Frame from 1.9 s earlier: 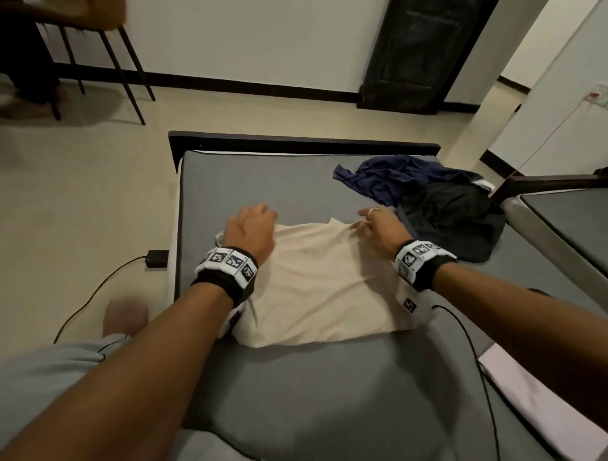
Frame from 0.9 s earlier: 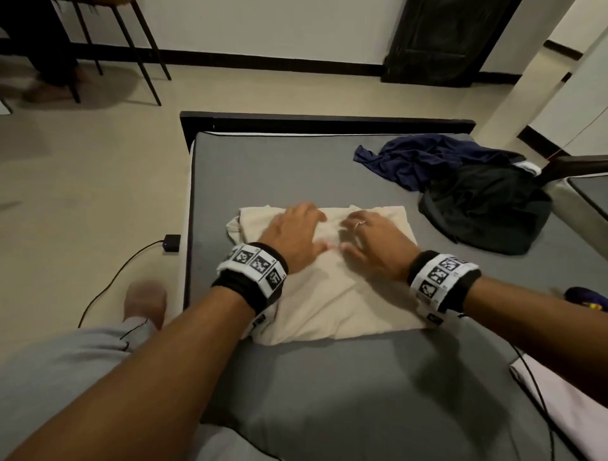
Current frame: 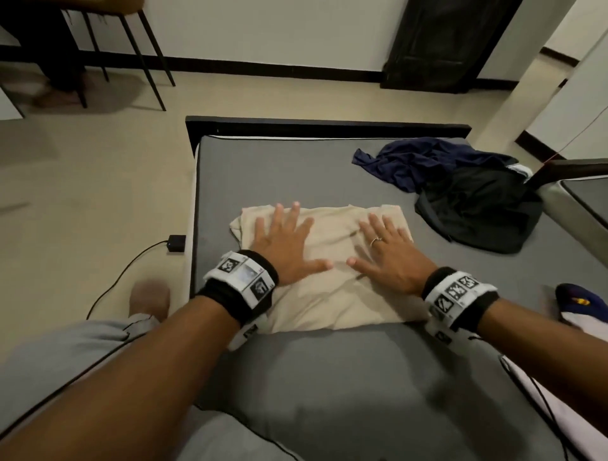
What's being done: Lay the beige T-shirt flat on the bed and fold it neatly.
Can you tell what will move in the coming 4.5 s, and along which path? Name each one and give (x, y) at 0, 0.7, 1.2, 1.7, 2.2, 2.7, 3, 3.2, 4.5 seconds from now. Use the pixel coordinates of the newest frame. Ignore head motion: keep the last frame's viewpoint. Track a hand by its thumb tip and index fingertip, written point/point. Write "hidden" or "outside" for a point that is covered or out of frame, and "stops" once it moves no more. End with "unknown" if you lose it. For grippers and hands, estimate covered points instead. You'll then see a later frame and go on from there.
beige T-shirt: (330, 271) (325, 268) (336, 265) (338, 264) (357, 286) (357, 343) (359, 337) (362, 334) (369, 307)
left hand: (332, 260)/(311, 214) (281, 286)/(247, 242) (242, 244)/(276, 228) (251, 240)/(267, 237) (283, 335)/(286, 317) (321, 385)/(319, 372) (331, 370)/(331, 332) (343, 318)/(327, 325) (367, 320)/(356, 258)
right hand: (350, 259)/(363, 219) (379, 285)/(396, 251) (223, 310)/(268, 301) (261, 287)/(261, 275) (351, 349)/(354, 341) (420, 395)/(406, 386) (380, 386)/(377, 348) (390, 348)/(419, 364) (377, 336)/(390, 273)

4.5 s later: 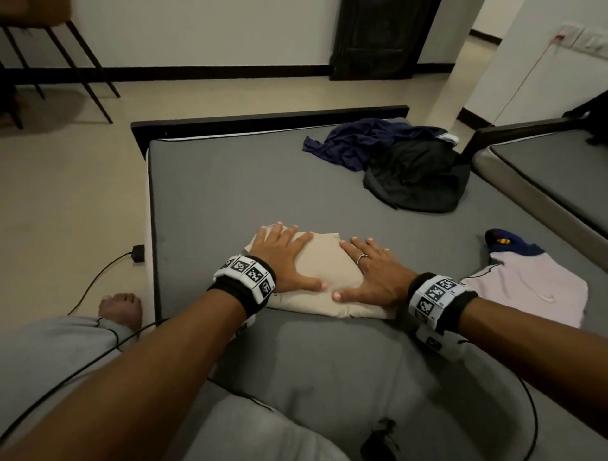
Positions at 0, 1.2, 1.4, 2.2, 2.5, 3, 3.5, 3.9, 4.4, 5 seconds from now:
beige T-shirt: (326, 274) (319, 289) (318, 278) (309, 297) (313, 293) (370, 265) outside (592, 300) (581, 298) (577, 307)
left hand: (324, 285)/(310, 233) (305, 340)/(321, 255) (307, 318)/(329, 280) (300, 281)/(272, 294) (303, 297)/(284, 294) (328, 258)/(327, 263) (494, 276)/(498, 267) (480, 306)/(459, 288) (541, 399)/(550, 342) (501, 346)/(476, 307)
right hand: (334, 297)/(342, 242) (342, 269)/(359, 263) (334, 280)/(342, 242) (320, 250)/(353, 232) (309, 260)/(326, 248) (379, 236)/(366, 231) (571, 254)/(552, 240) (551, 276)/(574, 269) (537, 297)/(506, 270) (553, 260)/(544, 264)

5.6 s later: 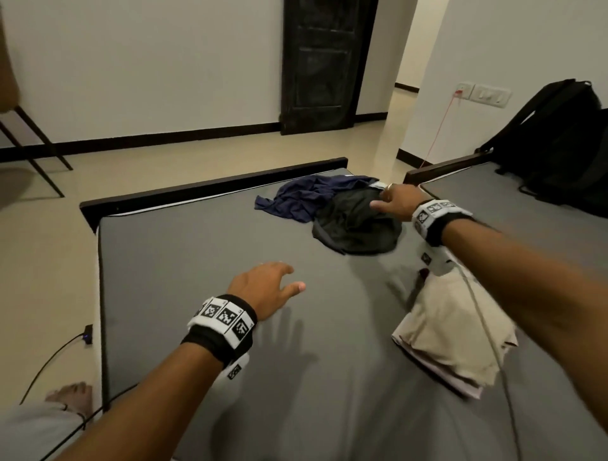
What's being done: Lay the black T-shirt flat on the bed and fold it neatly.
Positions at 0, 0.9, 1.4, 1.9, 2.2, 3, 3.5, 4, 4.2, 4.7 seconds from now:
black T-shirt: (356, 221) (320, 243) (230, 305) (221, 300) (211, 301) (173, 245) (156, 329) (141, 340) (132, 295) (162, 269)
left hand: (304, 282)/(291, 268) (253, 312)/(247, 264) (160, 275)/(171, 279) (146, 257)/(143, 296) (143, 250)/(140, 274) (25, 204)/(36, 284) (75, 245)/(99, 234) (103, 290)/(124, 262) outside outside
right hand: (368, 203)/(381, 210) (258, 286)/(260, 290) (228, 332)/(234, 310) (218, 272)/(200, 279) (229, 323)/(234, 288) (187, 143)/(177, 165) (130, 335)/(98, 313) (156, 302)/(146, 293) (212, 219)/(189, 217) (262, 209)/(247, 203)

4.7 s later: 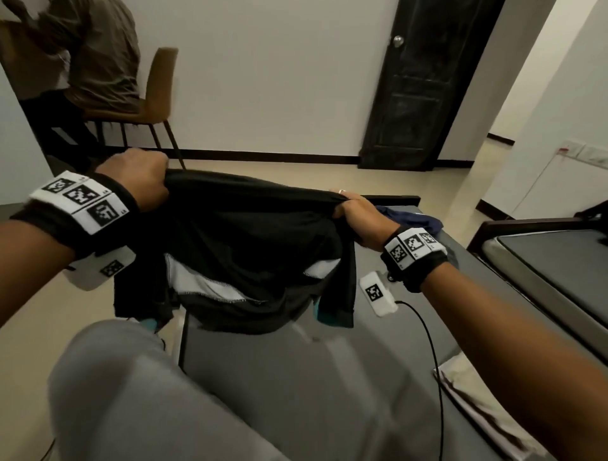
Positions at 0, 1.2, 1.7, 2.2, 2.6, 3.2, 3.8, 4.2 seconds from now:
black T-shirt: (247, 252) (500, 159) (449, 166) (404, 189) (395, 204) (358, 223) (380, 210) (388, 220)
left hand: (162, 186)/(164, 179) outside outside outside outside/(242, 8) (224, 26)/(263, 26) (232, 18)/outside (232, 4)/(230, 28)
right hand: (338, 218)/(327, 211) outside outside outside outside (594, 115)/(557, 113) outside outside

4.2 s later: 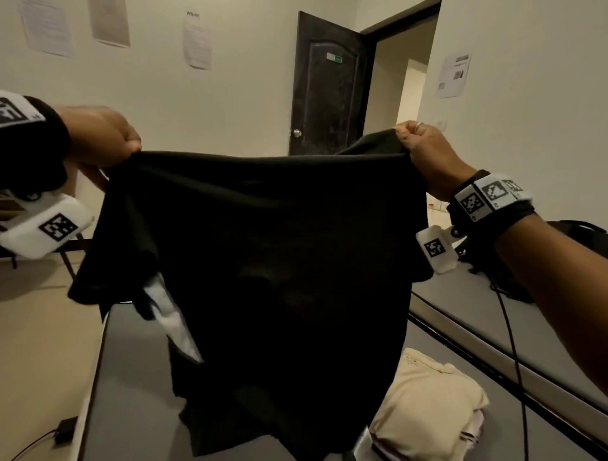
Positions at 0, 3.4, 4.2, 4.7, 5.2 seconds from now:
black T-shirt: (275, 295) (245, 452) (227, 406) (216, 382) (220, 383)
left hand: (121, 145)/(120, 163) (83, 348)/(86, 360) (122, 341)/(120, 342) (118, 320)/(112, 322) (123, 321)/(113, 319)
right hand: (396, 127)/(384, 139) (313, 296)/(319, 299) (261, 316)/(261, 313) (249, 297)/(252, 294) (254, 294)/(261, 291)

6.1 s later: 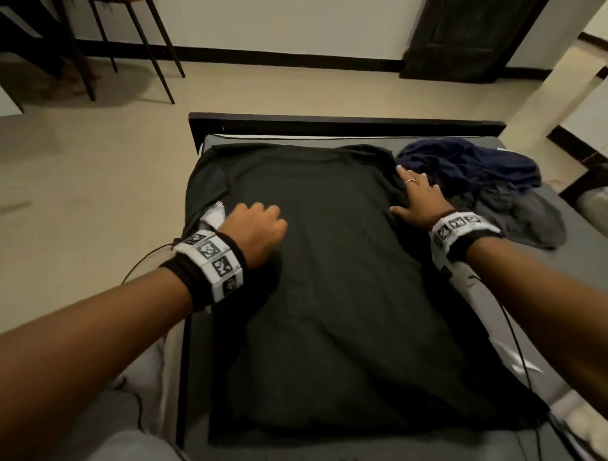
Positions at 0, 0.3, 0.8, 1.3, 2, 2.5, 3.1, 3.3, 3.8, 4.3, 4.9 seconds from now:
black T-shirt: (337, 280) (333, 278) (337, 296) (336, 308) (334, 318) (333, 319) (342, 325) (341, 326) (335, 331) (347, 340) (342, 339)
left hand: (268, 237)/(268, 233) (302, 328)/(281, 314) (255, 413)/(236, 340) (245, 367)/(248, 348) (238, 366)/(247, 360) (238, 415)/(234, 346) (215, 453)/(240, 353) (229, 437)/(220, 338) (211, 411)/(229, 360) (215, 411)/(248, 389) outside/(205, 436)
right hand: (389, 210)/(400, 169) (413, 308)/(415, 272) (473, 347)/(477, 334) (497, 349)/(488, 342) (505, 368)/(495, 351) (513, 377)/(500, 374) (507, 418)/(519, 389) (514, 423)/(523, 384) (565, 385)/(560, 371) (553, 425)/(548, 403) (559, 406)/(562, 419)

